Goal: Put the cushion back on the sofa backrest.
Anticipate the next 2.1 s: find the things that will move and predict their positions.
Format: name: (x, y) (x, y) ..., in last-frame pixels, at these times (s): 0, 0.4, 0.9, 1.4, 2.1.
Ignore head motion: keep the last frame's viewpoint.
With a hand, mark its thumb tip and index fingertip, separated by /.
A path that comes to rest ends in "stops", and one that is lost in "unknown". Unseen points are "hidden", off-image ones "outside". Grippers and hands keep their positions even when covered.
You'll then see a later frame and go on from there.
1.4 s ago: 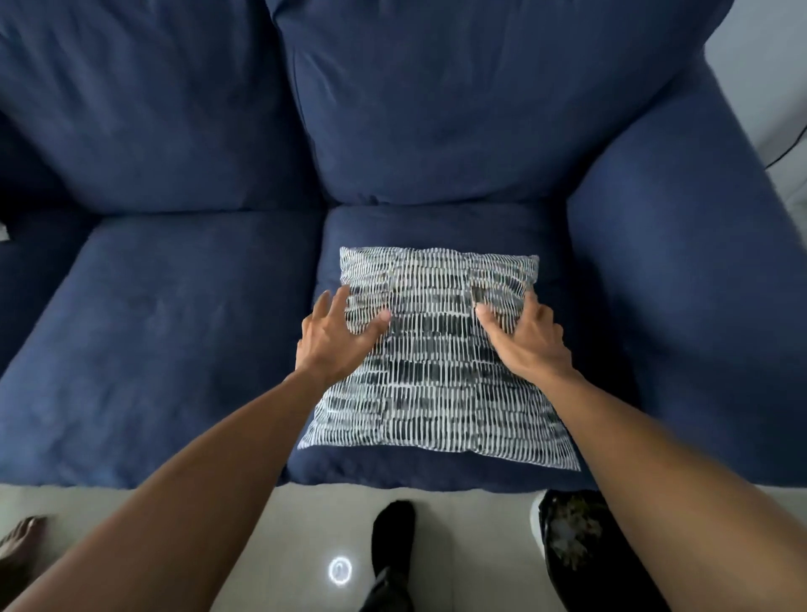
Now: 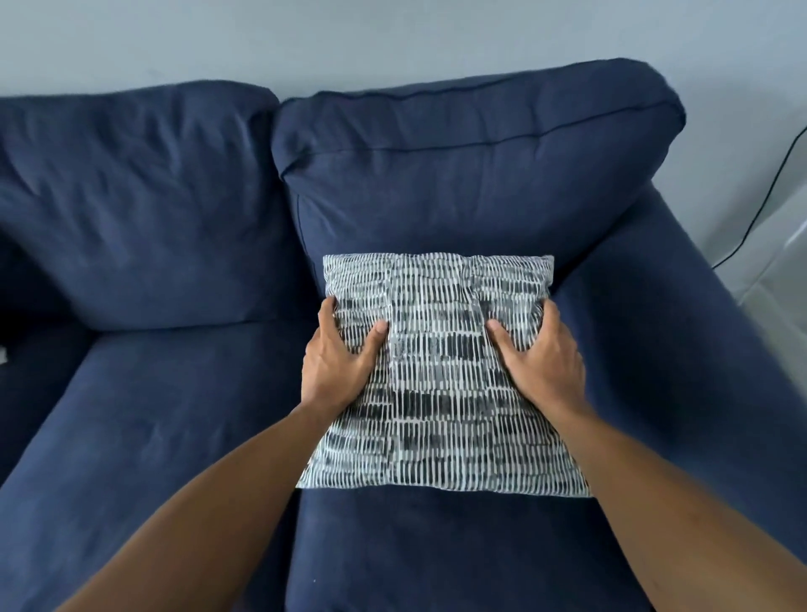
black and white patterned cushion: (439, 366) (434, 297) (425, 270) (425, 271) (428, 283)
left hand: (382, 323)/(332, 295) (381, 278)/(319, 239) (382, 276)/(330, 245) (381, 280)/(332, 248) (367, 242)/(321, 188)
right hand: (492, 323)/(549, 297) (483, 275)/(543, 245) (468, 273)/(517, 244) (464, 277)/(512, 247) (480, 221)/(526, 187)

